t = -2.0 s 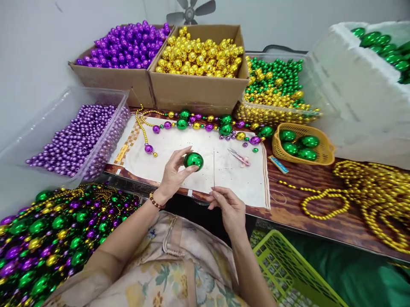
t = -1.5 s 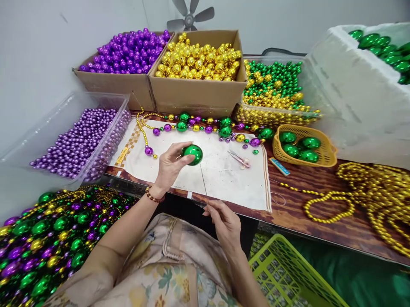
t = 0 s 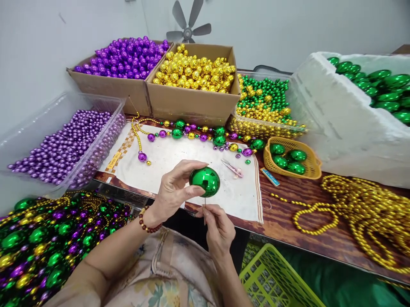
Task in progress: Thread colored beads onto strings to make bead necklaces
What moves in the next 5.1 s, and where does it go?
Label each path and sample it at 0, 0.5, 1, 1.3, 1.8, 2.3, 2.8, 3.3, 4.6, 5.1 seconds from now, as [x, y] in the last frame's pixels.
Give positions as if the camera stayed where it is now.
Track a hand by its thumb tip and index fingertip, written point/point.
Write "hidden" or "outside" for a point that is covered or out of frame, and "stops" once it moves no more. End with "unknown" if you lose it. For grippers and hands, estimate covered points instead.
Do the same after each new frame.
long threading needle: [205, 194] [207, 200] [206, 198] [205, 193] [201, 190] [205, 195] [200, 189] [229, 189] hidden [260, 177]
large green bead: [205, 182] [210, 184] [209, 180] [207, 174] [202, 171] [207, 178] [203, 169] [200, 148] stops
large green bead: [280, 161] [280, 161] [280, 161] [280, 161] [280, 161] [280, 161] [280, 161] [280, 161] [245, 194] [225, 195]
left hand: [204, 190]/[207, 165] [208, 194]/[212, 167] [208, 187]/[208, 163] [200, 176]/[204, 156] [207, 177]/[201, 158] [208, 189]/[205, 162] [201, 172]/[201, 157] [200, 155]/[203, 145] [236, 206]/[257, 198] [233, 209]/[231, 185]
right hand: [205, 209]/[201, 209] [206, 207]/[200, 204] [207, 209]/[201, 207] [208, 205]/[202, 202] [204, 205]/[198, 201] [205, 207]/[200, 204] [201, 205]/[197, 201] [229, 204]/[224, 201] unknown

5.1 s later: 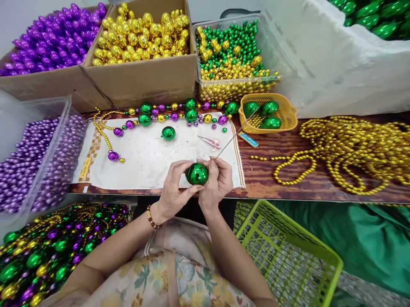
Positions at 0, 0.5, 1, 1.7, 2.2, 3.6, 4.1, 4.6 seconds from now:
long threading needle: [226, 146] [226, 141] [180, 170] [181, 166] [187, 160] [193, 156] [192, 159] [196, 161]
large green bead: [197, 174] [191, 168] [161, 134] [171, 143] [180, 158] [198, 164] [196, 167] [194, 159]
small purple bead: hidden hidden hidden hidden hidden [182, 131] [180, 134] [187, 141]
left hand: [203, 187]/[195, 163] [193, 179]/[192, 162] [156, 134]/[156, 121] [165, 142]/[166, 128] [178, 170]/[178, 145] [181, 127]/[187, 128] [179, 128]/[186, 134] [189, 136]/[189, 142]
right hand: [213, 162]/[211, 161] [212, 163]/[210, 160] [187, 191]/[182, 190] [186, 184]/[180, 181] [187, 181]/[181, 178] [203, 183]/[198, 182] [202, 185]/[197, 185] [200, 176]/[203, 164]

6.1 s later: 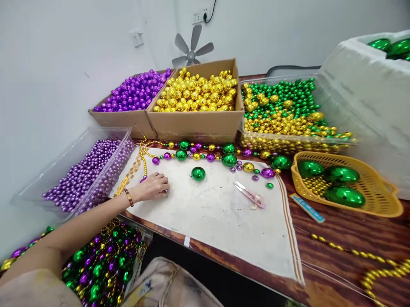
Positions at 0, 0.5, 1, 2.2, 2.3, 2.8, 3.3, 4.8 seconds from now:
long threading needle: hidden hidden [241, 204] [220, 210] [221, 212] [222, 210] [228, 216] [218, 215]
shiny gold bead: hidden hidden [191, 104] [220, 179] [221, 180] [221, 182] [229, 194] [223, 193]
left hand: [168, 193]/[166, 190] [173, 91]/[168, 89] [187, 99]/[192, 103] [222, 184]/[222, 171] [223, 185]/[222, 171] [224, 187]/[224, 174] [230, 203]/[230, 184] [229, 199]/[226, 185]

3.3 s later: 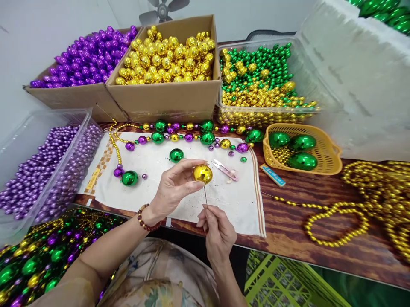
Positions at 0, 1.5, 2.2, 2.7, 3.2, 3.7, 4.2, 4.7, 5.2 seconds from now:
long threading needle: [205, 193] [197, 193] [195, 196] [195, 195] [195, 195] [191, 194] [195, 193] [194, 193] [192, 193]
shiny gold bead: [202, 174] [197, 174] [199, 176] [197, 177] [198, 179] [188, 165] [196, 177] [195, 177] [185, 164]
left hand: [204, 183]/[203, 163] [203, 179]/[200, 164] [205, 181]/[203, 166] [199, 181]/[200, 167] [193, 179]/[201, 165] [187, 163]/[190, 155] [195, 177]/[200, 164] [192, 180]/[200, 166] [184, 164]/[185, 156]
right hand: [207, 212]/[202, 208] [195, 212]/[190, 210] [192, 213]/[186, 211] [193, 212]/[189, 209] [195, 213]/[189, 211] [194, 217]/[189, 215] [193, 211]/[189, 208] [192, 209]/[188, 208] [194, 215]/[188, 212]

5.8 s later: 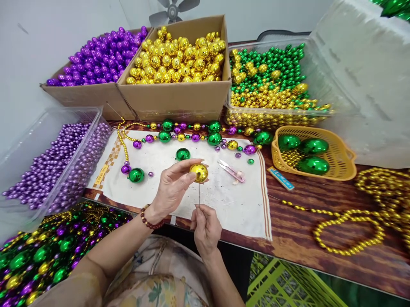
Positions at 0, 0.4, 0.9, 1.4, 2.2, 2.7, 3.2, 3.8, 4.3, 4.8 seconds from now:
long threading needle: [199, 193] [197, 193] [197, 193] [197, 190] [203, 190] [207, 189] [213, 187] [238, 180] [271, 213] [233, 215]
shiny gold bead: [199, 173] [197, 171] [197, 168] [180, 139] [187, 144] stops
shiny gold bead: hidden hidden hidden hidden hidden [209, 45] [199, 163] [212, 199] [211, 222] outside
left hand: [197, 173]/[202, 162] [196, 171]/[197, 158] [203, 172]/[198, 161] [190, 143]/[186, 137] [201, 53]/[197, 59] [204, 65]/[207, 53] [201, 172]/[202, 151] [214, 210]/[217, 194] [212, 235]/[216, 216] [214, 224]/[217, 223]

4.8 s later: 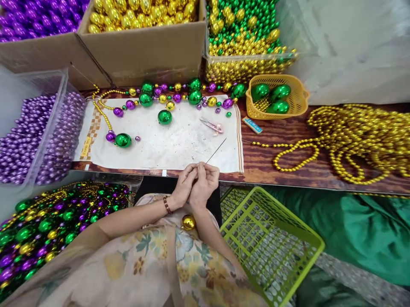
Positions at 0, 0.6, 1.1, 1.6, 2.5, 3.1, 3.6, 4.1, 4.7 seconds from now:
long threading needle: [216, 151] [189, 167] [231, 177] [239, 181] [198, 148] [190, 158] [181, 158] [183, 157] [192, 134]
shiny gold bead: [188, 223] hidden hidden hidden [169, 137] [160, 128] [152, 124] [159, 131] [191, 142]
left hand: [201, 161]/[204, 162] [186, 189]/[185, 187] [181, 180]/[190, 173] unknown
right hand: [206, 156]/[208, 162] [186, 176]/[188, 178] [247, 184]/[249, 189] [259, 190]/[262, 194] [198, 170]/[197, 171] [192, 180]/[188, 178] [187, 179]/[184, 179] [185, 175]/[182, 174] [194, 158]/[191, 155]

